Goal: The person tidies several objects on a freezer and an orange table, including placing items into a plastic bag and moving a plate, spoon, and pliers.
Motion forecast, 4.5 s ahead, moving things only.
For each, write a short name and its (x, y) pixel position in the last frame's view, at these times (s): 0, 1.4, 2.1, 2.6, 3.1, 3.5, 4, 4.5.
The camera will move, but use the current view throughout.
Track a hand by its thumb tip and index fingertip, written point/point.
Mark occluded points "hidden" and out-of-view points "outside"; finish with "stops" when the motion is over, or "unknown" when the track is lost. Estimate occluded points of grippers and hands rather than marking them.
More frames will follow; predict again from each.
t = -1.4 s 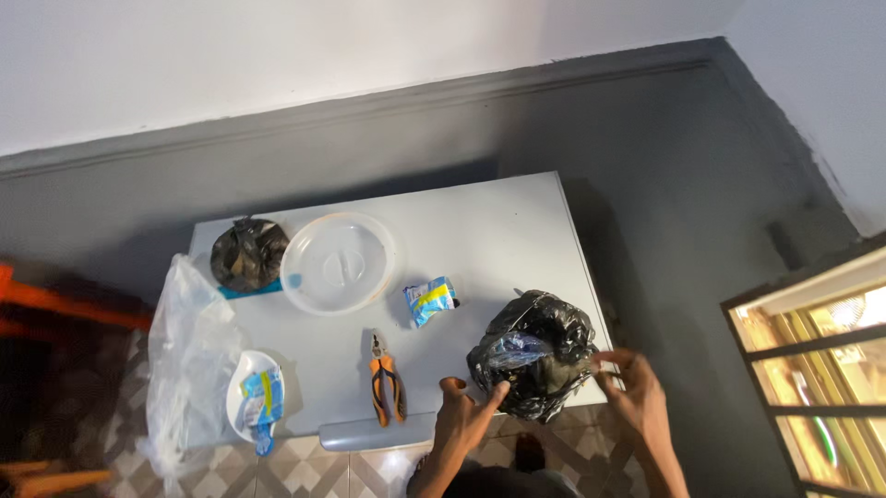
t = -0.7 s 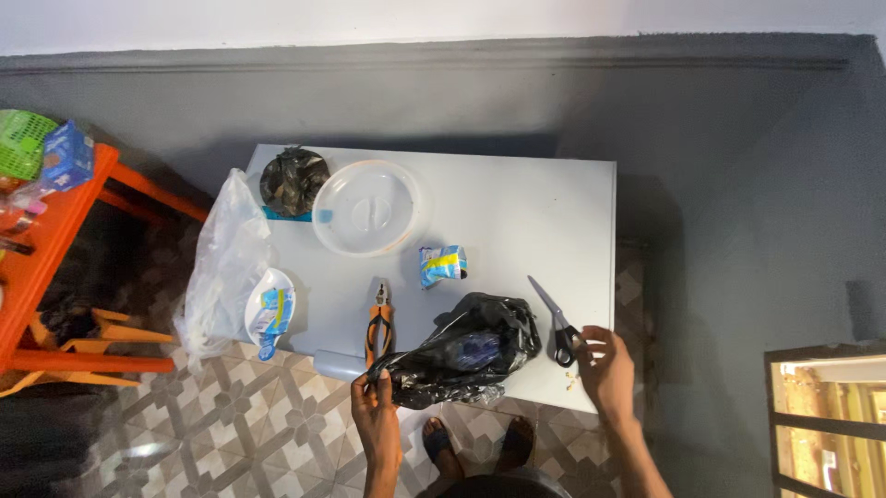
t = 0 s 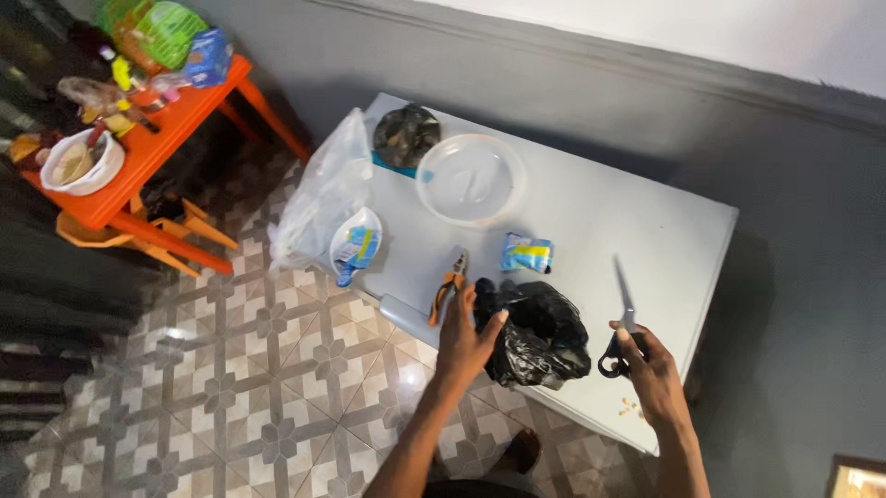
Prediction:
black-handled scissors: (624, 326) (204, 270) (184, 193) (182, 139) (222, 36) (199, 13) stops
printed clear and yellow plastic wrapper: (91, 97) (91, 97) (91, 97) (91, 97) (91, 97) (91, 97) (85, 68) (3, 17)
left hand: (503, 313)/(473, 282) (164, 299)/(182, 307) (181, 206)/(190, 205) (165, 158)/(174, 154) (140, 109)/(149, 108) (137, 100)/(141, 105) (64, 59)/(66, 65) outside
right hand: (623, 337)/(613, 332) (232, 290)/(248, 280) (177, 198)/(186, 203) (174, 137)/(187, 146) (214, 53)/(235, 53) (191, 30)/(201, 19) (97, 55)/(93, 53) outside

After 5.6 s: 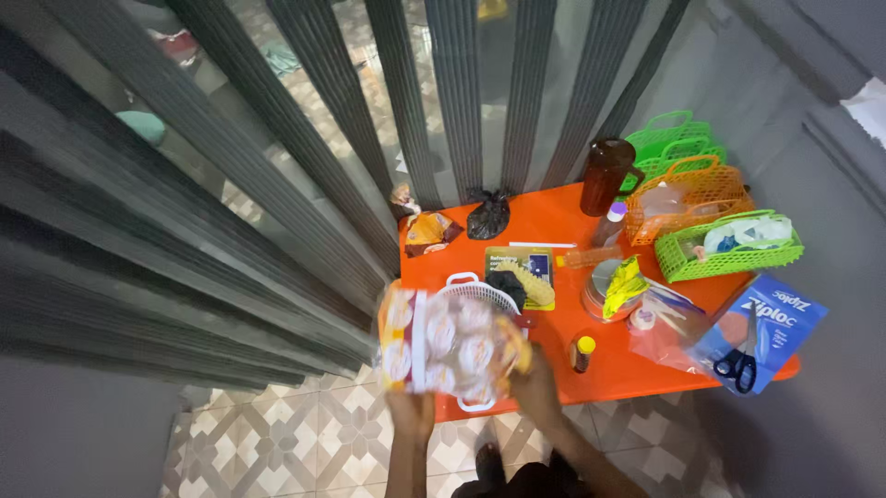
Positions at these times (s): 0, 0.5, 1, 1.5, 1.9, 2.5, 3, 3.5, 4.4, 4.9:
printed clear and yellow plastic wrapper: (446, 342) (413, 403) (490, 418) (566, 389) (509, 385) (547, 397) (589, 411) (619, 409) (621, 409) (612, 402)
striped bowl of brown food: (446, 354) (446, 354) (446, 354) (446, 354) (446, 354) (512, 308) (569, 327) (594, 334) (592, 333) (581, 327)
white colander with food pieces: (473, 332) (473, 332) (473, 332) (473, 332) (455, 339) (446, 333) (457, 307) stops
left hand: (400, 366)/(407, 345) (415, 407)/(408, 390) (471, 420)/(478, 410) (411, 358)/(402, 362) (414, 341)/(412, 341) (412, 343)/(412, 353) (433, 332)/(437, 326) (484, 309)/(489, 305) (479, 321)/(469, 302) (434, 299)/(444, 307)
right hand: (504, 371)/(506, 350) (448, 442)/(433, 386) (495, 428)/(492, 419) (565, 390)/(558, 393) (502, 384)/(510, 386) (553, 352)/(552, 367) (608, 384)/(602, 388) (626, 390)/(614, 397) (622, 385)/(612, 392) (615, 376)/(605, 385)

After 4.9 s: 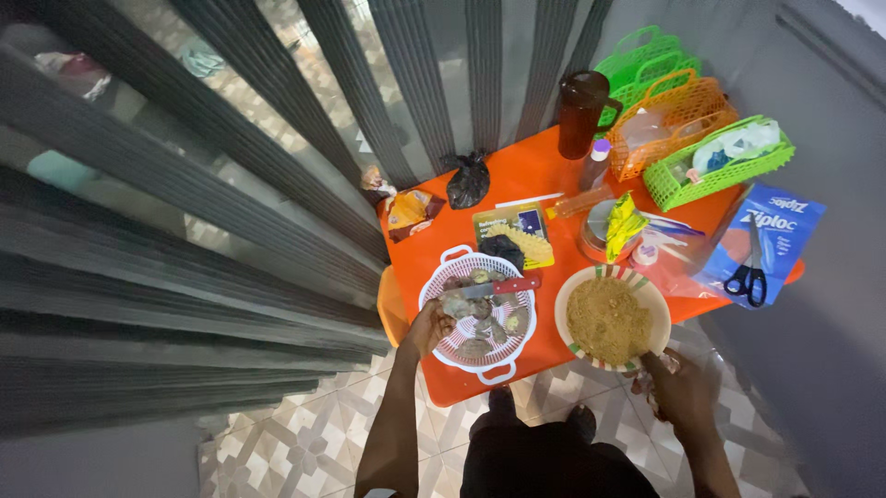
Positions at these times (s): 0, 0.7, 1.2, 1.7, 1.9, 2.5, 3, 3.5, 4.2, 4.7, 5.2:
printed clear and yellow plastic wrapper: (651, 385) (638, 386) (667, 414) (723, 451) (731, 461) (742, 443) (732, 424) (723, 415) (713, 390) (681, 374) (645, 388)
striped bowl of brown food: (612, 318) (599, 322) (642, 334) (722, 363) (736, 371) (760, 352) (759, 325) (744, 317) (707, 310) (670, 303) (630, 290)
red-handled knife: (493, 288) (493, 288) (490, 289) (538, 258) (573, 222) (605, 175) (661, 150) (667, 158) (667, 127) stops
left hand: (440, 297)/(452, 303) (475, 300)/(470, 283) (512, 300)/(516, 282) (539, 269)/(548, 248) (547, 239)/(539, 221) (550, 195)/(555, 196) (614, 156)/(616, 166) (617, 163)/(623, 159) (426, 265)/(431, 280) (422, 328)/(425, 323) (520, 259)/(505, 251)
right hand: (646, 351)/(636, 361) (634, 354)/(627, 361) (672, 382)/(653, 392) (735, 418)/(731, 428) (745, 430)/(749, 444) (751, 407)/(733, 413) (741, 393)/(725, 395) (730, 385)/(714, 389) (715, 357)/(704, 365) (677, 341)/(667, 355) (649, 354)/(649, 352)

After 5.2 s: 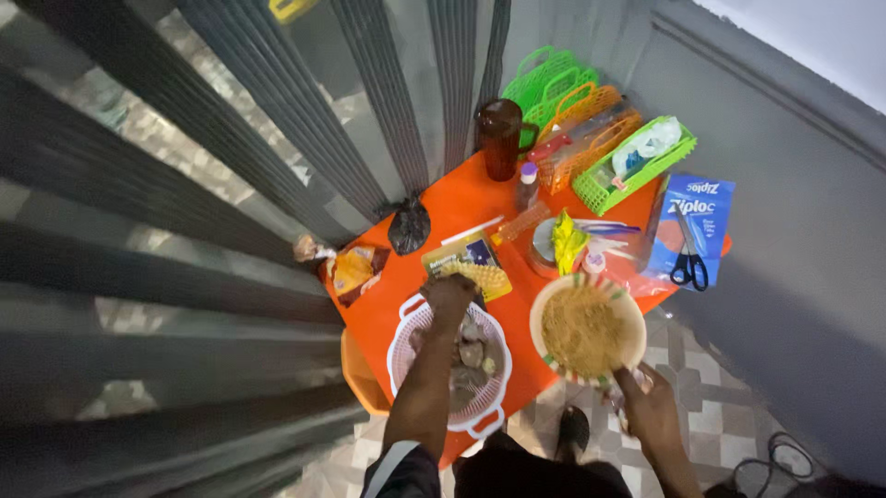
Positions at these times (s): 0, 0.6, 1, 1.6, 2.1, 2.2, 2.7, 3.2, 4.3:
printed clear and yellow plastic wrapper: (623, 401) (591, 410) (554, 386) (494, 363) hidden hidden hidden hidden hidden
striped bowl of brown food: (587, 329) (576, 335) (523, 320) (413, 325) (342, 352) (337, 351) (345, 359) (340, 398) (366, 346)
white colander with food pieces: (450, 365) (450, 365) (450, 365) (450, 365) (447, 366) (447, 364) (555, 476) outside (459, 387)
small crumpled black plastic bag: (448, 288) (428, 254) (407, 307) (375, 392) (321, 420) (317, 419) (313, 439) (288, 497) (317, 406)
left hand: (475, 292)/(459, 287) (431, 249)/(437, 257) (422, 304)/(430, 305) (400, 362)/(407, 361) (343, 385)/(350, 390) (340, 382)/(347, 390) (344, 388)/(349, 394) (333, 430)/(337, 431) (368, 364)/(367, 377)
right hand: (618, 367)/(617, 362) (594, 372)/(590, 376) (549, 351)/(549, 351) (491, 355)/(491, 351) (493, 390)/(494, 396) (496, 390)/(499, 404) outside outside outside

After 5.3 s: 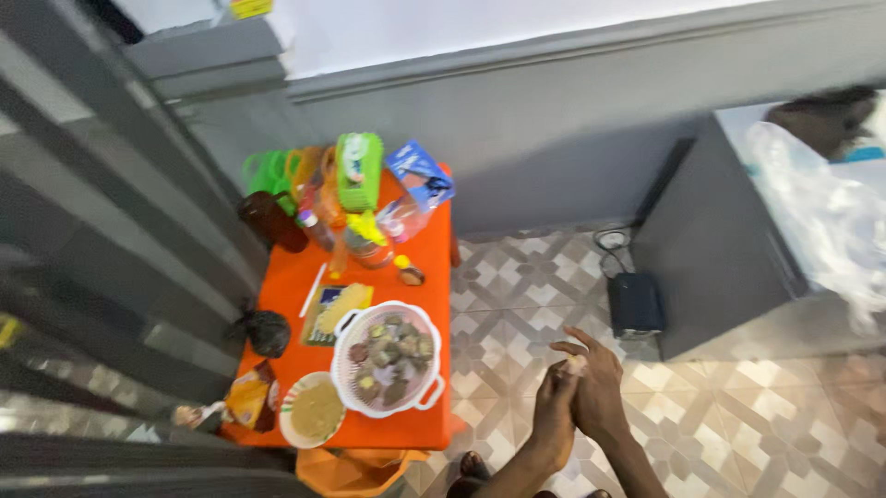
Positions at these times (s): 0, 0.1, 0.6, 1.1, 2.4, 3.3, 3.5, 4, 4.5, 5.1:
printed clear and yellow plastic wrapper: (570, 368) (613, 374) (716, 368) (820, 362) outside (840, 462) outside outside outside hidden
small crumpled black plastic bag: hidden hidden hidden (808, 366) (873, 307) (813, 474) outside hidden hidden outside
translucent white plastic bag: (828, 221) (828, 221) (828, 221) (828, 221) (802, 227) outside outside outside outside hidden
left hand: (571, 367)/(581, 363) (621, 373)/(620, 371) (745, 421)/(726, 356) (730, 414)/(733, 387) (705, 253)/(679, 247) (881, 306)/(873, 283) outside outside outside unknown
right hand: (565, 364)/(559, 344) (629, 362)/(606, 340) (722, 390)/(702, 379) (832, 353)/(810, 357) (884, 282)/(836, 281) (817, 440)/(809, 458) outside/(855, 445) outside outside unknown

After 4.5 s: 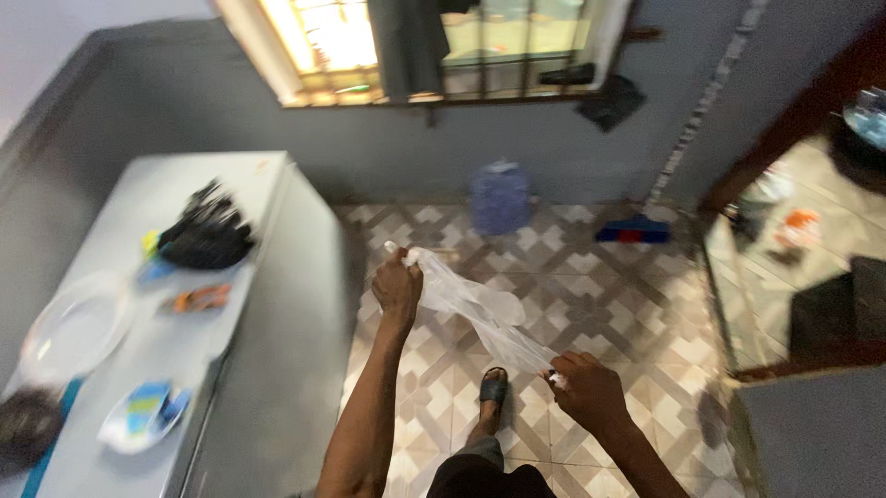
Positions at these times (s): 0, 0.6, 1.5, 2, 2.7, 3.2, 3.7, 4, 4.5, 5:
printed clear and yellow plastic wrapper: (556, 378) (684, 263) outside outside hidden hidden hidden hidden hidden hidden
small crumpled black plastic bag: hidden (656, 272) (885, 246) outside outside outside outside outside outside outside
translucent white plastic bag: (478, 311) (655, 158) outside outside outside outside outside outside outside outside
left hand: (411, 264)/(407, 254) (685, 134)/(699, 128) outside outside outside outside outside outside outside outside
right hand: (545, 375)/(556, 371) (661, 243)/(663, 246) outside outside outside outside outside outside outside outside

